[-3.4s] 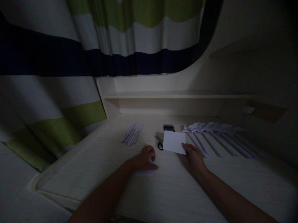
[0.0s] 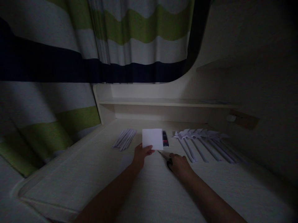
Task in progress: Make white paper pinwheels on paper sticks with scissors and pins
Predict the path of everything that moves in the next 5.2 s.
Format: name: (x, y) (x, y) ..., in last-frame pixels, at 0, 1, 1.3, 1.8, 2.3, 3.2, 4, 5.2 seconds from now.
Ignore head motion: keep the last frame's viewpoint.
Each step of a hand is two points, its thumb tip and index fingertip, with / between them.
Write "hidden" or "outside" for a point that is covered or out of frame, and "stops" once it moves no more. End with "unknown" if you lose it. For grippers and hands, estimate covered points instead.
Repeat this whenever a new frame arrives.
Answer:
white paper square: (153, 139) (160, 147) (161, 145) (148, 138) (145, 136) (146, 138) (146, 138) (149, 139)
black-handled scissors: (168, 159) (173, 148) (174, 145) (167, 150) (157, 156) stops
left hand: (152, 146)/(151, 143) (158, 154)/(154, 149) (157, 152)/(158, 152) (151, 146)/(154, 150) (149, 143)/(153, 148) (150, 145)/(154, 149) (149, 144)/(153, 149) (152, 147)/(156, 151)
right hand: (171, 163)/(169, 158) (167, 152)/(170, 145) (169, 151)/(173, 144) (166, 152)/(165, 150) (160, 158)/(157, 160) (160, 158)/(157, 159) (159, 161)/(157, 159) (159, 160)/(157, 158)

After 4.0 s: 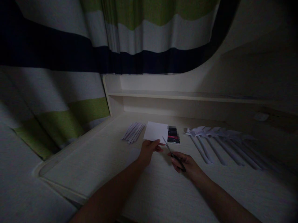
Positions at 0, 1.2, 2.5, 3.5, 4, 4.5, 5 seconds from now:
white paper square: (156, 133) (160, 134) (158, 135) (154, 134) (172, 156) (169, 155) (169, 157)
black-handled scissors: (171, 154) (171, 153) (170, 155) (168, 156) (189, 145) (183, 152) (186, 146)
left hand: (160, 139)/(164, 144) (163, 142)/(166, 148) (158, 139)/(158, 137) (155, 137)/(155, 140) (167, 156)/(169, 153) unknown
right hand: (171, 159)/(167, 156) (170, 158)/(167, 155) (169, 161)/(165, 157) (166, 163)/(165, 158) (184, 147)/(182, 144) (178, 157)/(178, 149) (180, 151)/(182, 145)

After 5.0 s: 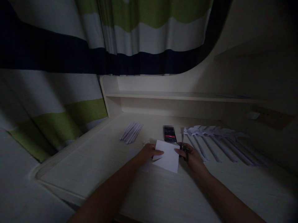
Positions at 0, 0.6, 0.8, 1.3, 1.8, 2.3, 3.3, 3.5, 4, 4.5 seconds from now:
white paper square: (166, 156) (172, 146) (171, 145) (168, 145) (153, 133) (154, 135) (155, 134) stops
black-handled scissors: (183, 145) (191, 143) (192, 143) (190, 143) (170, 152) (169, 155) stops
left hand: (164, 154)/(164, 152) (161, 145)/(162, 142) (167, 153)/(168, 148) (167, 155)/(167, 150) (159, 143)/(157, 143) (159, 143)/(159, 143) (160, 143)/(160, 142) (160, 143)/(160, 142) (160, 143)/(160, 143) (162, 144)/(162, 145)
right hand: (176, 150)/(178, 144) (183, 145)/(187, 140) (184, 145)/(188, 141) (182, 145)/(185, 141) (168, 157)/(167, 154) (166, 161)/(164, 157) stops

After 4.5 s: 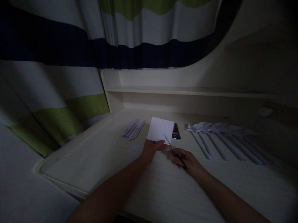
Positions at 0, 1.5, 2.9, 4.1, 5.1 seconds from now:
white paper square: (161, 131) (163, 132) (176, 155) (172, 141) (158, 129)
black-handled scissors: (174, 152) (174, 151) (194, 139) (191, 142) (174, 152)
left hand: (166, 141)/(166, 142) (168, 142)/(167, 140) (171, 160)/(174, 156) (170, 149)/(170, 151) (164, 138)/(163, 138)
right hand: (170, 158)/(169, 154) (170, 157)/(171, 155) (191, 139)/(186, 139) (183, 146)/(185, 140) (171, 157)/(169, 154)

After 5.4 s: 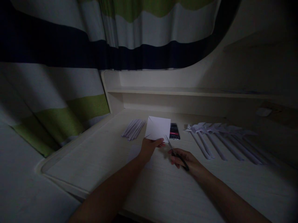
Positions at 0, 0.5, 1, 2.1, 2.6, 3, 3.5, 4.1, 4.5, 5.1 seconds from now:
white paper square: (158, 129) (159, 129) (158, 129) (161, 131) (161, 131) (161, 132) (161, 132) (160, 132) (161, 135) (171, 152)
black-handled scissors: (173, 152) (173, 152) (173, 152) (174, 152) (174, 152) (174, 152) (174, 152) (174, 153) (181, 148) (185, 150)
left hand: (164, 139)/(163, 139) (164, 140)/(163, 139) (164, 139)/(163, 138) (166, 142)/(165, 142) (167, 142)/(165, 143) (167, 142)/(165, 140) (162, 137)/(162, 136) (158, 135)/(159, 134) (159, 136)/(159, 136) (167, 152)/(169, 147)
right hand: (170, 157)/(168, 154) (170, 157)/(169, 154) (170, 158)/(170, 154) (170, 157)/(169, 153) (170, 157)/(169, 153) (170, 157)/(171, 155) (171, 158)/(172, 157) (170, 159)/(170, 156) (177, 150)/(177, 148) (179, 152)/(176, 145)

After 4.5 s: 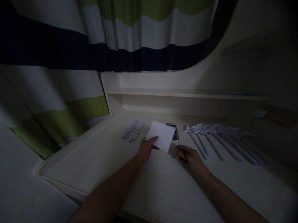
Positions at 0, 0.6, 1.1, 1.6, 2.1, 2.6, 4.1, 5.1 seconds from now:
white paper square: (161, 136) (170, 153) (174, 140) (169, 140) (154, 129) (152, 128) (156, 132) (159, 133)
black-handled scissors: (180, 149) (184, 151) (190, 143) (185, 145) (174, 151) (172, 154) stops
left hand: (158, 137)/(158, 137) (167, 152)/(168, 147) (165, 143)/(167, 144) (171, 149)/(170, 151) (160, 139)/(159, 138) (159, 138)/(158, 137) (163, 142)/(161, 141) (166, 143)/(163, 142)
right hand: (176, 150)/(176, 149) (178, 153)/(175, 145) (182, 147)/(183, 141) (177, 149)/(178, 144) (170, 155)/(169, 151) (168, 160)/(167, 155) (167, 160)/(167, 158) (168, 161)/(167, 158)

